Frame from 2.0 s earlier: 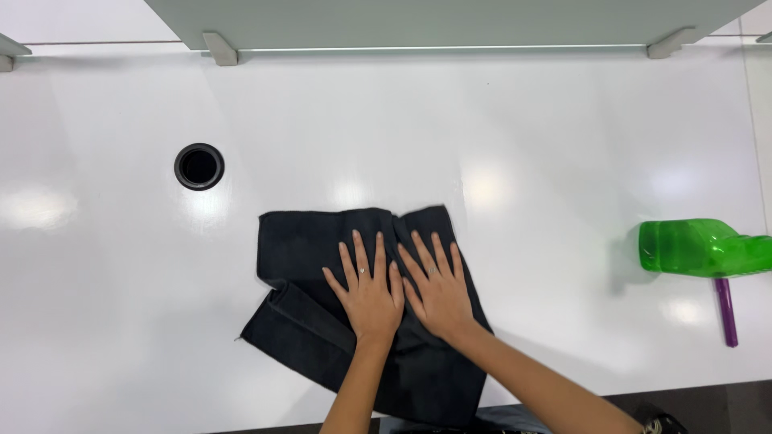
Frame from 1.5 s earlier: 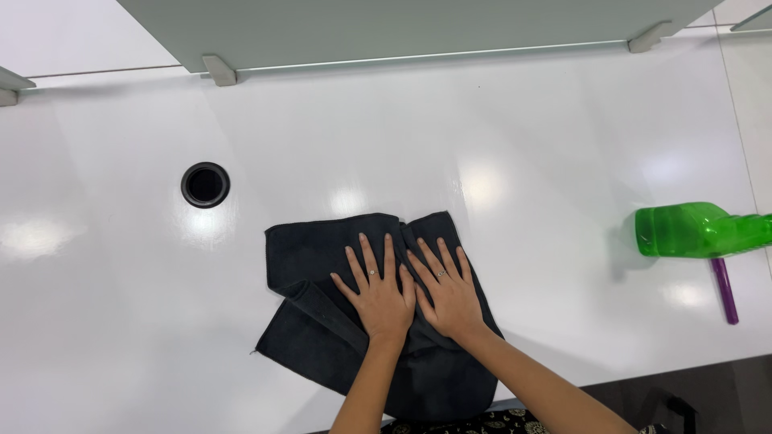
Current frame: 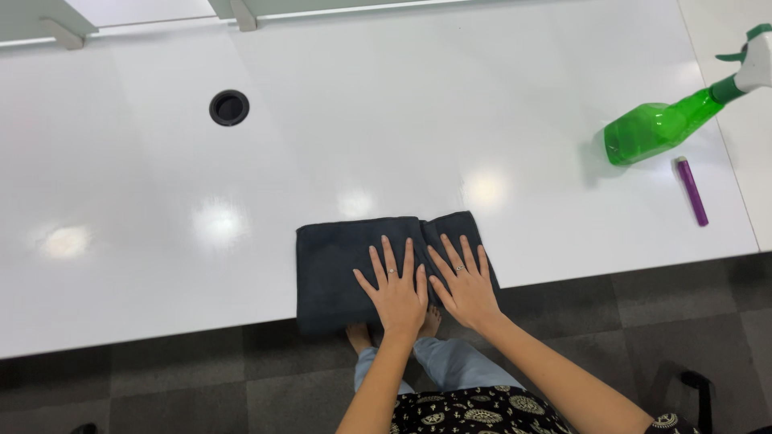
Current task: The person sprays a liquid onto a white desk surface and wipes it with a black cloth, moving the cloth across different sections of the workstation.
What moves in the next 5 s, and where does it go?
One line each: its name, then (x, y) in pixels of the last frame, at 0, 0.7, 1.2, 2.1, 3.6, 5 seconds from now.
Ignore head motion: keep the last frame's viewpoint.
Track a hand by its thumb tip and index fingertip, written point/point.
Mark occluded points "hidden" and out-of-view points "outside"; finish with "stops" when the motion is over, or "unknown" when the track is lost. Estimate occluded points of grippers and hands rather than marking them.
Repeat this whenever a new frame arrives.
black cloth: (396, 271) (384, 268) (365, 263) (421, 250) (403, 249) (400, 148)
left hand: (421, 269)/(409, 242) (403, 271)/(391, 242) (382, 271)/(367, 238) (437, 257)/(390, 229) (409, 186)/(341, 172) (402, 63)/(336, 41)
right hand: (433, 280)/(431, 249) (419, 279)/(429, 239) (406, 278)/(409, 240) (460, 256)/(469, 219) (408, 230)/(430, 154) (403, 106)/(422, 25)

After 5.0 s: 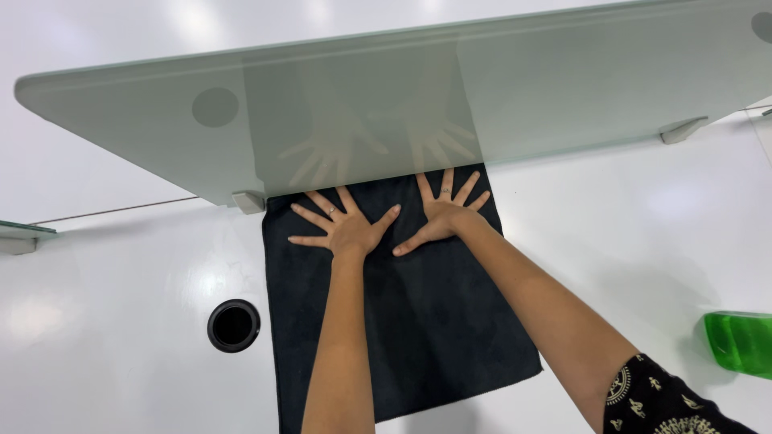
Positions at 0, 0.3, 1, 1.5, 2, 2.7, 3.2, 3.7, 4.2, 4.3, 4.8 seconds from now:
black cloth: (392, 295) (394, 280) (375, 317) (408, 388) outside outside outside outside stops
green spray bottle: (742, 341) (742, 341) (742, 341) (742, 341) (742, 341) (742, 341) (742, 341) (742, 341) (756, 344) (756, 346) (668, 410)
left hand: (400, 208)/(333, 178) (402, 196)/(353, 165) (405, 262)/(387, 233) (425, 337)/(406, 306) (431, 379)/(404, 340) (363, 297)/(315, 276) (398, 307)/(348, 274) (329, 284)/(280, 274) (402, 360)/(365, 328) (399, 366)/(372, 334) (423, 361)/(375, 318)
right hand: (397, 255)/(423, 168) (395, 241)/(414, 158) (398, 299)/(401, 220) (423, 372)/(421, 286) (433, 427)/(432, 333) (591, 417)/(607, 343) (701, 364)/(748, 327) outside outside (763, 318)/outside (655, 391)/(667, 360)

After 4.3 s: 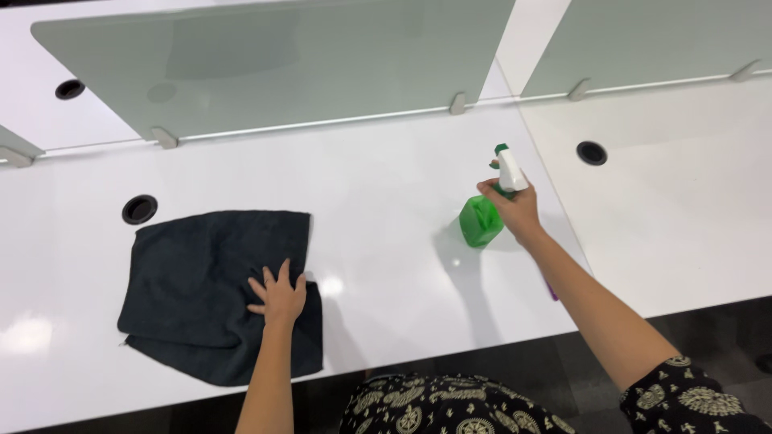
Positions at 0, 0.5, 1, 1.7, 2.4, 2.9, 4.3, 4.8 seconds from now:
green spray bottle: (489, 210) (433, 246) (412, 279) (405, 289) (438, 325) (463, 364) (488, 355) (503, 319)
left hand: (303, 280)/(283, 260) (320, 274)/(285, 249) (340, 278)/(282, 241) (338, 278)/(283, 238) (338, 279)/(283, 239) (337, 282)/(281, 242) (339, 281)/(283, 244) (273, 262)/(247, 243)
right hand: (478, 187)/(491, 163) (421, 232)/(420, 210) (400, 264)/(408, 243) (379, 256)/(378, 245) (399, 297)/(397, 285) (418, 337)/(418, 330) (450, 304)/(454, 300) (460, 275)/(463, 258)

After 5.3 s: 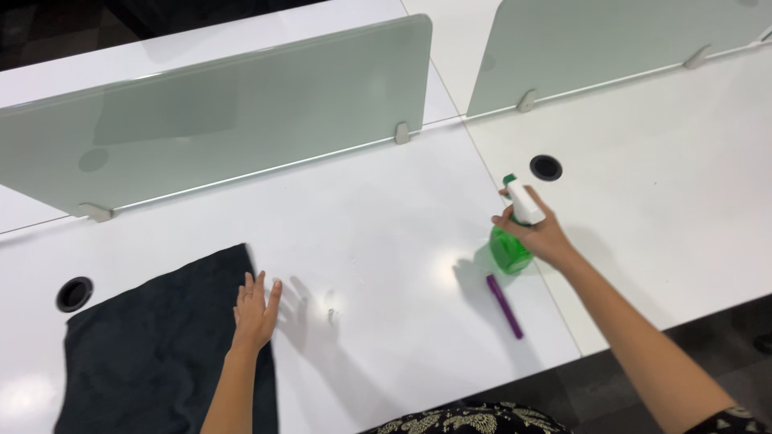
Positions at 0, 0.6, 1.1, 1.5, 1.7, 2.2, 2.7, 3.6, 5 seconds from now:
black cloth: (169, 359) (169, 359) (169, 359) (169, 359) (169, 359) (169, 359) (202, 315) (198, 343) (266, 252)
green spray bottle: (513, 239) (538, 201) (500, 263) stops
purple pen: (504, 306) (504, 306) (504, 306) (523, 280) (550, 261) (582, 237) (556, 270) stops
left hand: (280, 283)/(261, 270) (333, 230)/(324, 228) (353, 234)/(348, 238) (353, 245)/(349, 249) (344, 251)/(340, 256) (319, 268)/(312, 267) (268, 295)/(263, 281) (259, 298)/(253, 277) (332, 220)/(319, 205)
right hand: (493, 220)/(500, 194) (516, 218)/(524, 181) (501, 270)/(532, 237) (505, 289)/(512, 273) (536, 268)/(544, 255) (570, 245)/(581, 232) (525, 273)/(527, 269) (417, 201)/(414, 189) (412, 214)/(410, 194)

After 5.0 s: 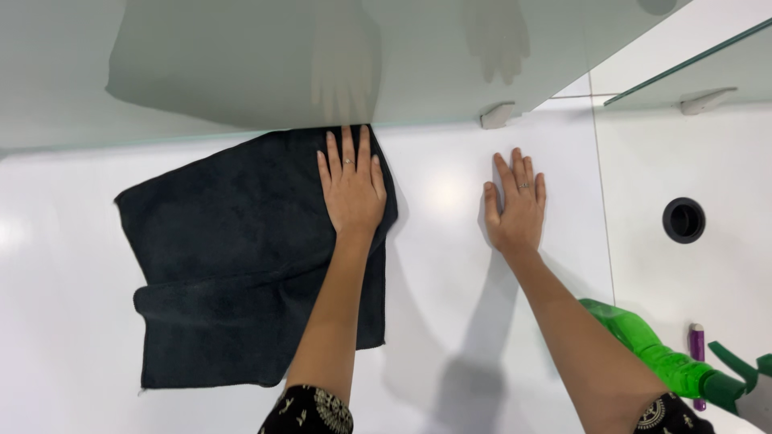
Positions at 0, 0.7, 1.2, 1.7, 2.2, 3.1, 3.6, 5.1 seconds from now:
black cloth: (259, 259) (263, 342) (295, 334) (314, 262) (233, 248) (307, 251) (337, 294) (248, 351)
left hand: (375, 157)/(362, 127) (362, 320)/(354, 283) (399, 247)/(390, 213) (395, 137)/(382, 107) (224, 146)/(207, 107) (418, 154)/(402, 121) (468, 243)/(454, 211) (350, 302)/(344, 266)
right hand: (491, 185)/(498, 156) (500, 181)/(511, 152) (496, 186)/(507, 157) (496, 181)/(503, 151) (499, 171)/(507, 141) (492, 186)/(500, 156) (511, 181)/(520, 153) (506, 298)/(507, 273)

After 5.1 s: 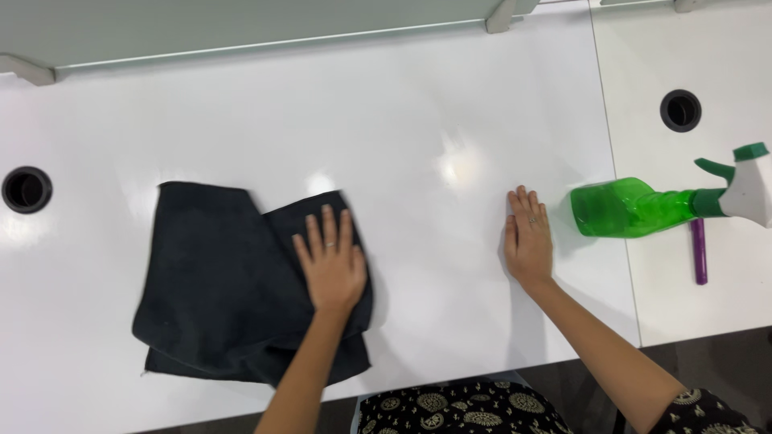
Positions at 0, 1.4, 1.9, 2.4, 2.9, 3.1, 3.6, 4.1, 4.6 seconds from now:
black cloth: (251, 287) (236, 320) (207, 326) (324, 319) (375, 291) (392, 286) (386, 289) (385, 274) (372, 246)
left hand: (355, 249)/(343, 212) (291, 296)/(280, 263) (281, 306)/(261, 276) (432, 288)/(420, 255) (452, 279)/(434, 249) (389, 296)/(342, 279) (386, 284)/(337, 261) (384, 246)/(335, 222) (357, 176)/(305, 156)
right hand: (513, 219)/(511, 194) (482, 229)/(480, 206) (522, 281)/(537, 254) (523, 277)/(535, 251) (471, 295)/(479, 262) (431, 294)/(455, 241) (415, 321)/(449, 252) (411, 283)/(443, 214) (385, 216)/(416, 145)

